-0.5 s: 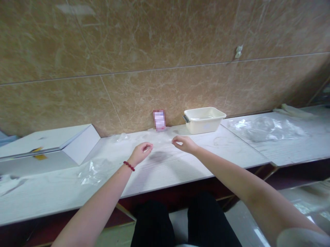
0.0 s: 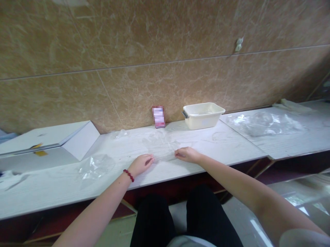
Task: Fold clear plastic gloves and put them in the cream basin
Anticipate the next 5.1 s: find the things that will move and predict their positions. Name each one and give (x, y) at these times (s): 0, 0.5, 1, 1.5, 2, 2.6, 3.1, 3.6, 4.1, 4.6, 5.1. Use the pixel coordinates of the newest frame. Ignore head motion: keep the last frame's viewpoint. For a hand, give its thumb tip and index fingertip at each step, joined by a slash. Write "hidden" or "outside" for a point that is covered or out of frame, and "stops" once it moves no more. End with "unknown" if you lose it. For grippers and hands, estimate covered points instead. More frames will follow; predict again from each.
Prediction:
left hand: (154, 161)/(156, 161) (179, 166)/(177, 157) unknown
right hand: (177, 157)/(175, 157) (176, 147)/(176, 144) (177, 143)/(178, 143) (178, 141)/(178, 142) (169, 141)/(164, 139) (162, 154)/(156, 148) (161, 143)/(156, 138) (163, 132)/(162, 127) (166, 143)/(165, 136) (166, 152)/(164, 143) (167, 161)/(165, 153)

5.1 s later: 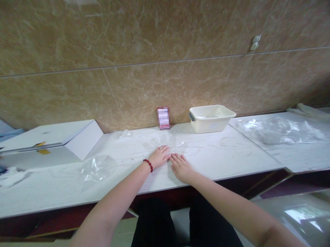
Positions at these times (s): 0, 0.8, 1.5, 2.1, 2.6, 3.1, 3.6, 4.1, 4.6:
left hand: (169, 156)/(170, 149) (157, 144)/(158, 137) (159, 156)/(155, 142) (176, 153)/(177, 151) (177, 157)/(178, 153) (178, 158)/(180, 153) (179, 158)/(179, 153) (174, 144)/(175, 145) (174, 140)/(175, 145)
right hand: (172, 166)/(169, 158) (171, 167)/(169, 157) (179, 152)/(178, 147) (187, 145)/(187, 144) (186, 143)/(186, 144) (184, 141)/(184, 141) (181, 141)/(181, 141) (178, 143)/(179, 142) (176, 145)/(177, 145)

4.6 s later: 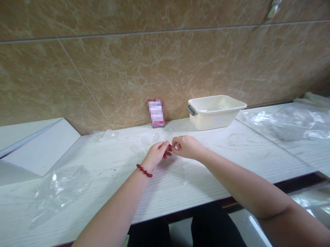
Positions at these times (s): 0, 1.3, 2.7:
left hand: (169, 141)/(172, 147) (162, 158)/(165, 155) (184, 173)/(179, 156)
right hand: (173, 148)/(175, 148) (180, 162)/(173, 152) (181, 164)/(174, 153)

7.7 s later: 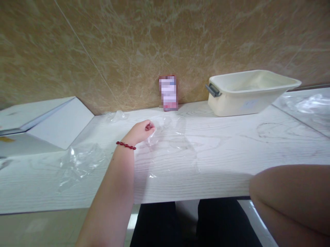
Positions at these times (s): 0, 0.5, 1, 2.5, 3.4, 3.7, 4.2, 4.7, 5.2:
left hand: (154, 130)/(154, 130) (157, 130)/(158, 128) (159, 132)/(160, 131) (154, 139)/(155, 132) (153, 142)/(155, 133) stops

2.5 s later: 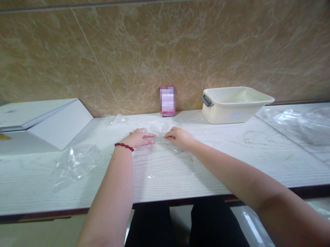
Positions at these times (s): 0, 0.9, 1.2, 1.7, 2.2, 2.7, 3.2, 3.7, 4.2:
left hand: (153, 142)/(153, 136) (152, 145)/(153, 137) (152, 145)/(153, 137) (152, 145)/(154, 137) (152, 145)/(154, 137) (150, 146)/(152, 137) (148, 138)/(150, 133) (149, 137)/(150, 130) (158, 139)/(161, 125)
right hand: (168, 138)/(164, 138) (170, 138)/(166, 139) (171, 138)/(166, 139) (173, 136)/(166, 137) (167, 139)/(165, 137) (168, 138)/(167, 136) (177, 130)/(173, 130) (179, 175)/(179, 175) (179, 165)/(177, 165)

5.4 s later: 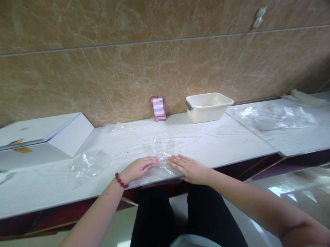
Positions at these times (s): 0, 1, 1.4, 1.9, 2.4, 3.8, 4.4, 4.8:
clear plastic glove: (162, 159) (162, 153) (161, 151) (160, 149) (160, 148) stops
left hand: (155, 166)/(162, 164) (150, 161)/(157, 159) (151, 150)/(153, 150) (150, 149)/(150, 151) (150, 147)/(148, 143) (146, 154)/(142, 151) (142, 148)/(140, 145) (145, 142)/(144, 140)
right hand: (182, 177)/(168, 163) (174, 155)/(169, 160) (169, 145)/(168, 148) (173, 144)/(174, 144) (172, 146)/(173, 139) (174, 146)/(175, 142) (174, 139)/(175, 136) (169, 137)/(170, 135)

